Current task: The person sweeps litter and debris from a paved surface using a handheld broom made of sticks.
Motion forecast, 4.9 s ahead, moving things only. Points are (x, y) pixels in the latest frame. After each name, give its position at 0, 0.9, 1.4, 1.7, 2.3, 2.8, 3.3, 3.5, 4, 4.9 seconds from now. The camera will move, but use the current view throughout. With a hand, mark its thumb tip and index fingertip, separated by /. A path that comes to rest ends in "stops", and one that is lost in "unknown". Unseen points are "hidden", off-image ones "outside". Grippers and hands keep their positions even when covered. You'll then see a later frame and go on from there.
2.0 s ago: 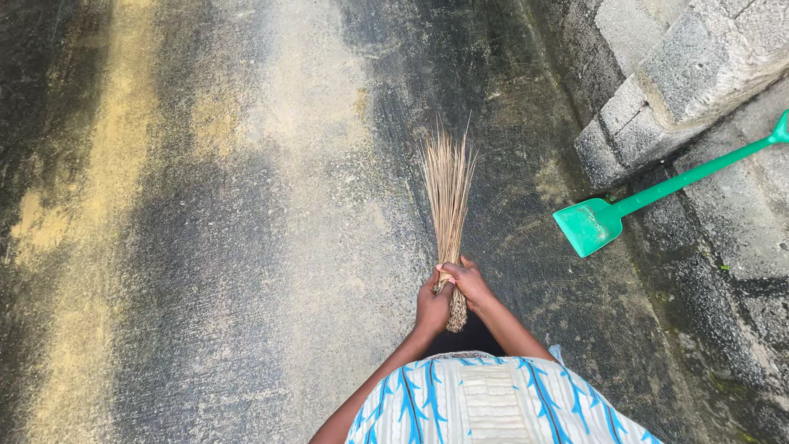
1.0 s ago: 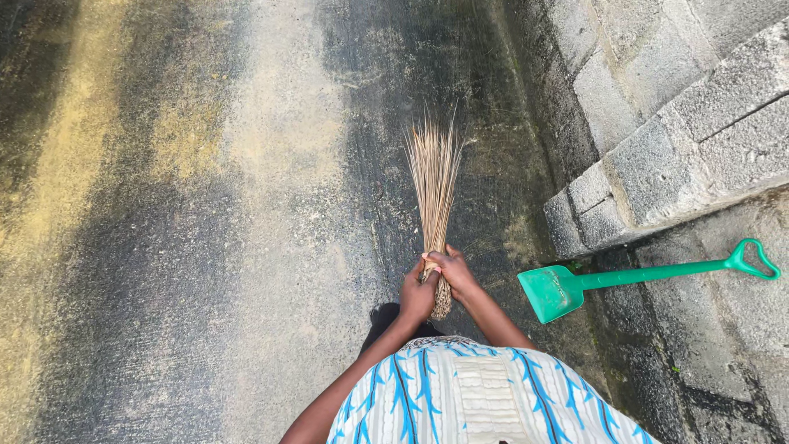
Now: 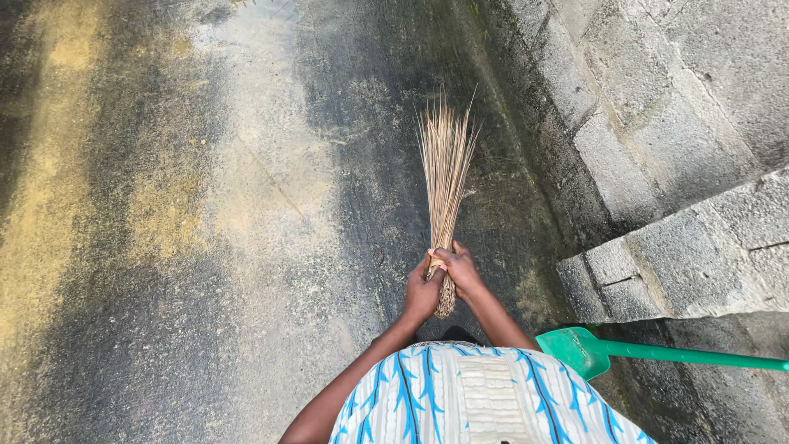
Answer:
stick broom: (444, 215) (441, 112) (457, 85) (456, 70) (419, 18) (417, 14) outside outside outside outside
left hand: (442, 267)/(433, 253) (454, 152)/(443, 147) (471, 122)/(460, 118) (467, 102)/(456, 100) (428, 50)/(419, 49) (425, 37)/(419, 39) outside outside outside outside
right hand: (436, 251)/(439, 244) (440, 147)/(440, 143) (459, 118)/(456, 115) (455, 101)/(453, 100) (419, 52)/(418, 53) (417, 44)/(418, 46) outside outside outside outside

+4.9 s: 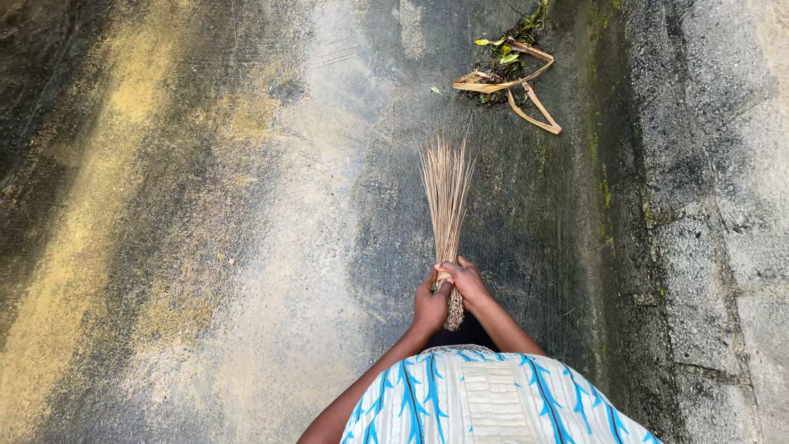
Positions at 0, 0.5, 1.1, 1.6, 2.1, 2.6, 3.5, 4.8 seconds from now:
stick broom: (448, 232) (459, 154) (481, 126) (478, 85) (439, 38) (416, 25) outside outside
left hand: (450, 281)/(440, 269) (468, 197)/(455, 188) (493, 158)/(477, 154) (484, 114)/(472, 112) (441, 64)/(432, 65) (419, 47)/(412, 48) outside outside
right hand: (440, 266)/(441, 261) (456, 189)/(459, 185) (478, 158)/(485, 159) (473, 116)/(478, 119) (435, 67)/(441, 77) (413, 53)/(420, 62) outside outside

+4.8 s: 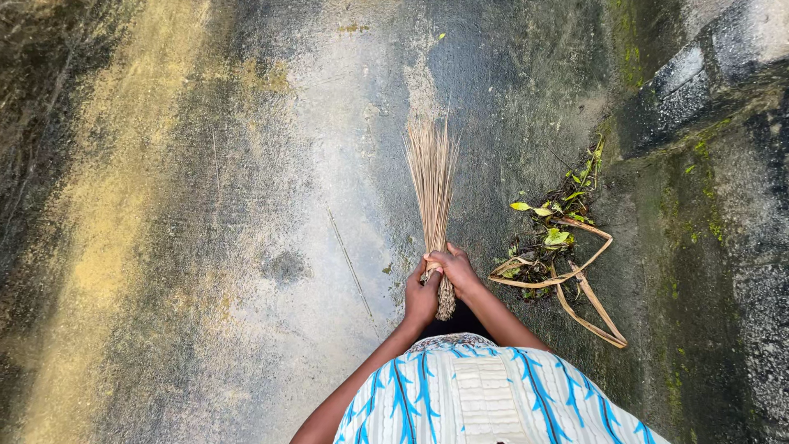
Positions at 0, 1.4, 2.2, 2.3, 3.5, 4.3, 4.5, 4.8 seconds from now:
stick broom: (434, 220) (460, 60) outside outside outside outside outside outside
left hand: (439, 270)/(434, 257) (465, 96)/(457, 92) (437, 10)/(432, 9) (435, 6)/(432, 5) outside outside outside outside
right hand: (433, 254)/(439, 246) (457, 93)/(461, 95) (432, 16)/(439, 23) (431, 12)/(432, 19) outside outside outside outside

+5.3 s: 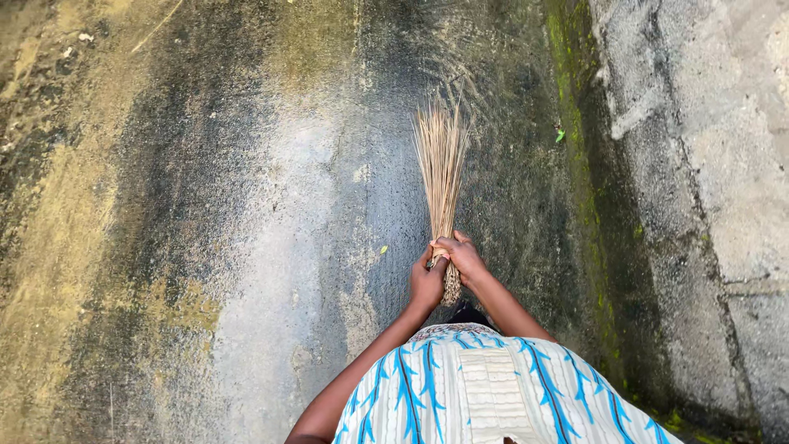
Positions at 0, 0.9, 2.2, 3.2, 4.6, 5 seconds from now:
stick broom: (441, 207) (459, 184) (363, 126) (342, 138) (330, 191) (368, 187)
left hand: (445, 257)/(437, 245) (475, 222)/(462, 216) (395, 142)/(381, 147) (387, 143)/(376, 148) (367, 159)/(361, 173) (390, 152)/(386, 165)
right hand: (437, 242)/(440, 236) (462, 213)/(459, 211) (382, 150)/(379, 149) (372, 151)/(368, 153) (361, 180)/(355, 186) (389, 173)/(386, 179)

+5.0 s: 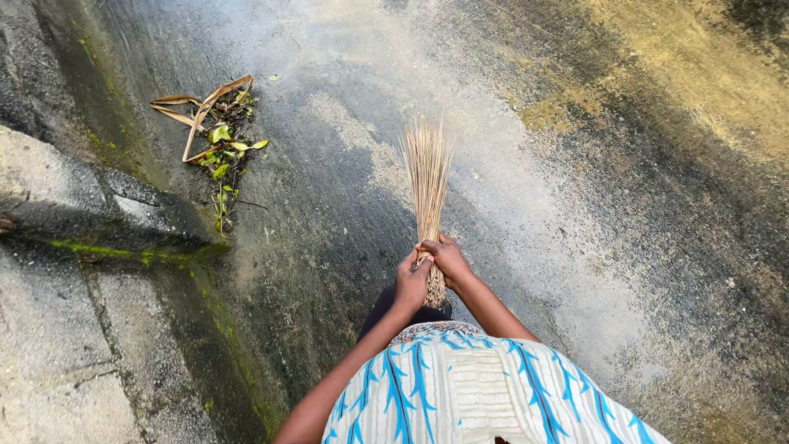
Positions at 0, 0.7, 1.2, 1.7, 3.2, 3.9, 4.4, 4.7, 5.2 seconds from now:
stick broom: (428, 215) (380, 260) (374, 277) (380, 238) (381, 209) (425, 281) (411, 267) (409, 294) (395, 268)
left hand: (430, 258)/(429, 248) (387, 309)/(385, 294) (381, 328)/(380, 313) (389, 289)/(385, 275) (374, 258)/(368, 245) (396, 310)/(396, 301) (395, 315)/(389, 303) (394, 327)/(389, 319) (377, 321)/(372, 308)
right hand: (422, 245)/(423, 241) (378, 293)/(380, 286) (372, 311)/(373, 302) (382, 271)/(385, 261) (371, 247)/(375, 240) (401, 303)/(404, 304) (395, 304)/(398, 300) (393, 323)/(394, 322) (377, 311)/(381, 305)

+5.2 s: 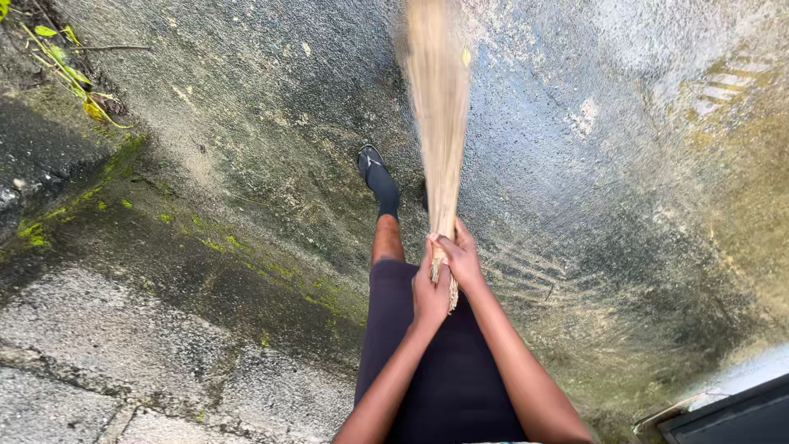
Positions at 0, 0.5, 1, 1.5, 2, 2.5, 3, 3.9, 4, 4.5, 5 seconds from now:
stick broom: (441, 148) (416, 160) (447, 186) (417, 163) (415, 158) (431, 126) (370, 74) (324, 31) (315, 14) outside outside
left hand: (445, 265)/(427, 237) (412, 237)/(402, 216) (416, 256)/(415, 237) (429, 263)/(414, 239) (422, 237)/(409, 218) (418, 214)/(406, 191) (381, 160)/(370, 143) (356, 111)/(340, 95) (367, 107)/(346, 91) (448, 78)/(433, 64) (371, 66)/(350, 51)
right hand: (434, 236)/(436, 219) (408, 215)/(408, 207) (419, 235)/(421, 223) (420, 237)/(425, 210) (413, 217)/(418, 204) (416, 188)/(420, 173) (378, 141)/(378, 131) (342, 91)/(346, 74) (354, 89)/(352, 66) (448, 61)/(449, 60) (366, 54)/(362, 38)

